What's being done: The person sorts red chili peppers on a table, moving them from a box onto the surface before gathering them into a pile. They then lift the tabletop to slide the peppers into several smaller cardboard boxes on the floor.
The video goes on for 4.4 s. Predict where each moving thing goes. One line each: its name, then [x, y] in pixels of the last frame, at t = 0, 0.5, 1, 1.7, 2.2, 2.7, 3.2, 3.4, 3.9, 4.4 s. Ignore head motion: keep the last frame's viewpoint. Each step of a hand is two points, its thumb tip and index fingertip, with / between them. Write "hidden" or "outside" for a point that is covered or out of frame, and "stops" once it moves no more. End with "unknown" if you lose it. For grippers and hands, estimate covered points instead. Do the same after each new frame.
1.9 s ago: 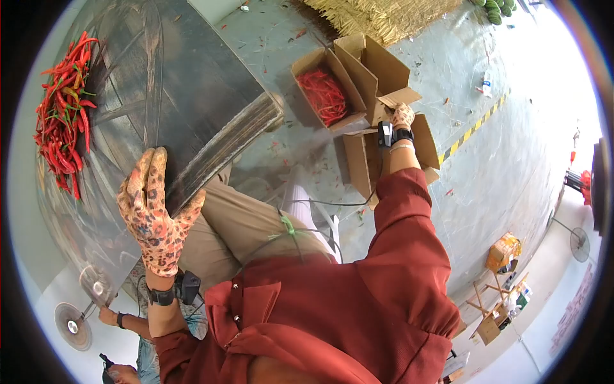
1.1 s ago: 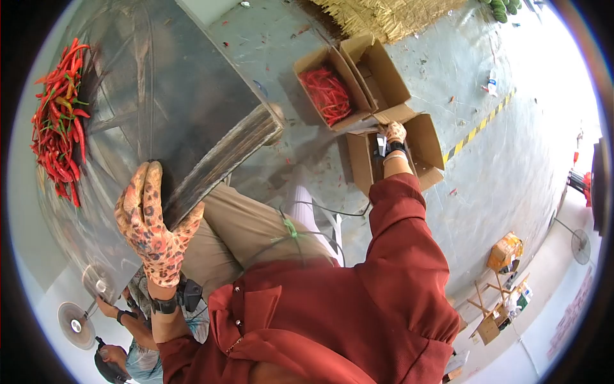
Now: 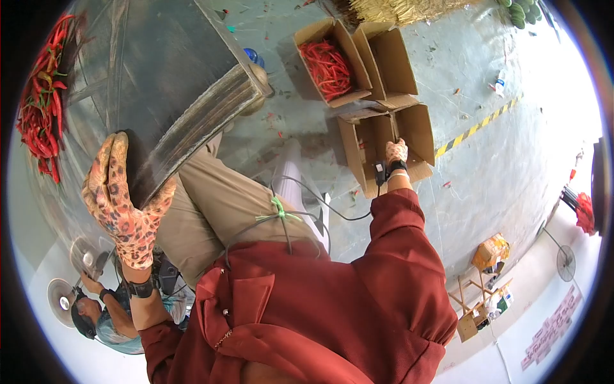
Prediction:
empty open cardboard box: [413, 139] [413, 139] [410, 146] [411, 150] [434, 181] outside outside outside outside outside
left hand: [166, 175]/[121, 136] [161, 175]/[119, 134] [166, 188]/[132, 156] [153, 193]/[120, 162] [158, 183]/[121, 138] [164, 184]/[124, 140] [160, 191]/[136, 147] [154, 187]/[137, 156] [162, 190]/[132, 146] [167, 198]/[136, 153]
right hand: [390, 141]/[397, 142] [393, 163]/[395, 163] [397, 165]/[397, 164] [401, 166]/[403, 165] [462, 185]/[460, 187] [461, 31]/[458, 21] outside [282, 16]/[284, 16] [281, 29]/[280, 19] [278, 30]/[279, 16]

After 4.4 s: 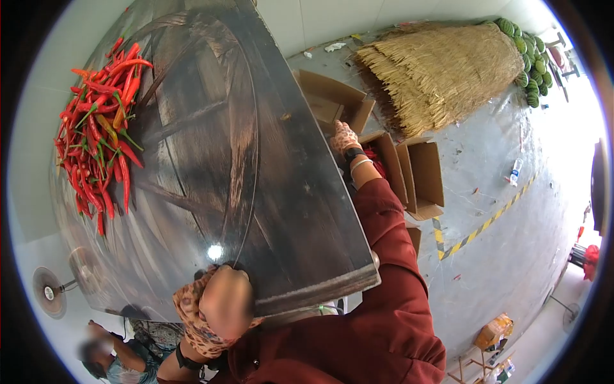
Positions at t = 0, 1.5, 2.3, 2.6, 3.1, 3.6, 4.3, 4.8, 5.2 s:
empty open cardboard box: [333, 102] [439, 196] [412, 252] [431, 217] [480, 195] [475, 219] [452, 226] stops
empty open cardboard box: [422, 178] [422, 178] [422, 178] [422, 178] [422, 178] [422, 178] [425, 183] [425, 167] [405, 102]
left hand: [262, 314]/[237, 275] [265, 298]/[246, 276] [262, 304]/[247, 290] [259, 302]/[244, 284] [257, 300]/[243, 279] [256, 293]/[238, 266] [254, 294]/[226, 264] unknown
right hand: [335, 137]/[337, 122] [477, 239]/[478, 231] [440, 290]/[439, 284] [457, 259]/[455, 255] [495, 233]/[496, 227] [473, 236]/[474, 233] [430, 213]/[434, 210] [419, 191]/[421, 194] [412, 142]/[413, 137]

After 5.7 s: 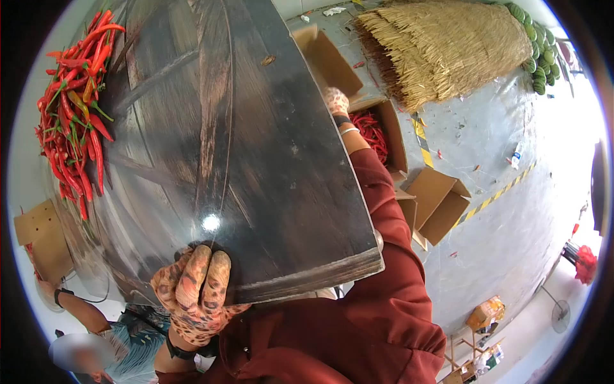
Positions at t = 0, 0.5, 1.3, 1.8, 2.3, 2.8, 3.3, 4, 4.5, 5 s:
empty open cardboard box: [436, 204] [436, 204] [436, 204] [435, 207] [430, 197] [420, 132] [420, 134] [355, 243] stops
empty open cardboard box: [326, 62] [339, 105] [339, 105] [339, 105] [339, 105] [339, 105] hidden hidden hidden hidden
empty open cardboard box: [407, 213] [407, 213] [352, 225] [344, 252] stops
left hand: [250, 294]/[205, 248] [249, 282]/[202, 244] [252, 279]/[210, 244] [247, 278]/[205, 245] [241, 293]/[200, 265] [239, 292]/[202, 266] [240, 277]/[213, 257] [245, 307]/[210, 290] [115, 308]/[105, 296] [117, 298]/[109, 289]
right hand: [324, 96]/[323, 96] [366, 151]/[368, 146] [331, 225]/[330, 225] [428, 218]/[431, 222] [411, 204]/[408, 203] [410, 168]/[411, 163] [414, 177]/[416, 167] [474, 188]/[469, 163] [244, 288]/[233, 257] [263, 283]/[265, 246]

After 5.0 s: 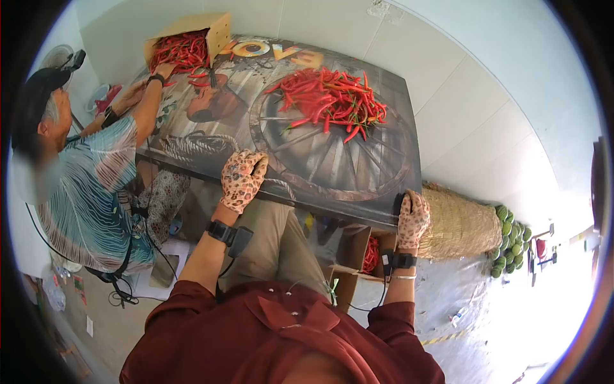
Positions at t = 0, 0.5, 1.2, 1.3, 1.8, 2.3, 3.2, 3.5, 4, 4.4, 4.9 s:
red chili pepper with green stem: hidden hidden hidden hidden hidden hidden hidden [350, 130] [347, 133] [333, 151] [351, 118]
right hand: [408, 198]/[411, 192] [410, 198]/[412, 192] [410, 197]/[411, 193] [410, 197]/[411, 193] [410, 198]/[412, 193] [411, 198]/[412, 193] [409, 197]/[412, 192] [410, 195]/[412, 190] [355, 142]/[352, 132] [338, 151]/[337, 145] [353, 105]/[341, 105]

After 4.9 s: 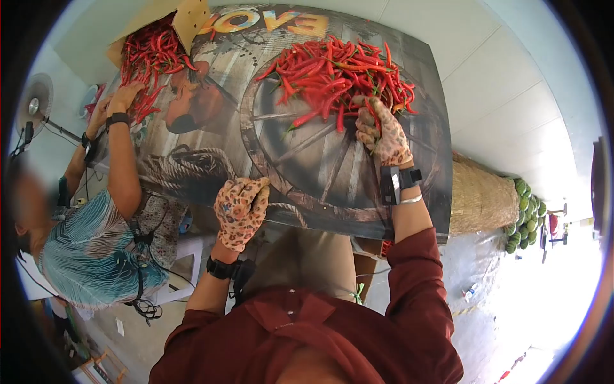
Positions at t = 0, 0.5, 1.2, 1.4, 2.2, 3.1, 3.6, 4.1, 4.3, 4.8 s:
red chili pepper with green stem: [375, 117] [385, 125] [384, 125] [384, 125] [383, 124] [382, 126] [378, 124] [374, 124] [372, 124] [367, 124]
small bunch of red chili peppers: hidden [309, 117] [326, 98] [329, 106] [263, 115] [293, 122] [299, 119] [367, 96] [370, 101] [368, 118]
left hand: [259, 196]/[266, 183] [301, 129]/[298, 110] [327, 112]/[319, 82] [329, 122]/[324, 97] [266, 127]/[263, 111] [283, 129]/[287, 110] [290, 133]/[284, 107] [364, 116]/[348, 99] [372, 118]/[358, 102] [377, 136]/[366, 104]

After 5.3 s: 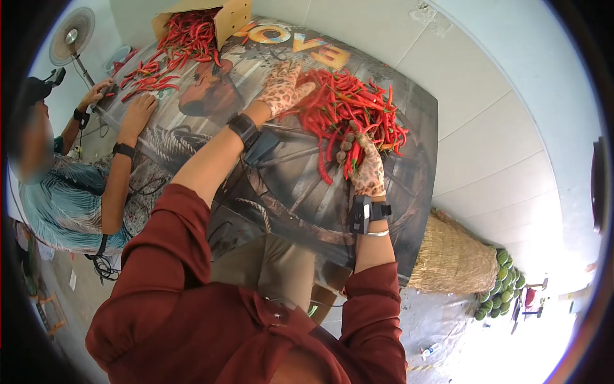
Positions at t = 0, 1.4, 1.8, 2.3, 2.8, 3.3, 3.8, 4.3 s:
red chili pepper with green stem: [353, 156] [398, 161] [399, 158] [398, 157] [396, 156] stops
small bunch of red chili peppers: [350, 161] [400, 163] [397, 161] [394, 159] [393, 158] stops
short curved red chili pepper: hidden hidden [252, 163] [252, 163] [252, 163] [256, 170] [273, 152] hidden
left hand: [313, 86]/[303, 62] [275, 159]/[285, 133] [271, 105]/[274, 85] [285, 115]/[296, 101] [243, 151]/[262, 142] [259, 175]/[268, 155] [267, 156]/[270, 145] [275, 103]/[273, 100]
right hand: [363, 136]/[355, 124] [412, 150]/[407, 143] [410, 149]/[407, 139] [408, 146]/[403, 139] [405, 145]/[400, 137] stops

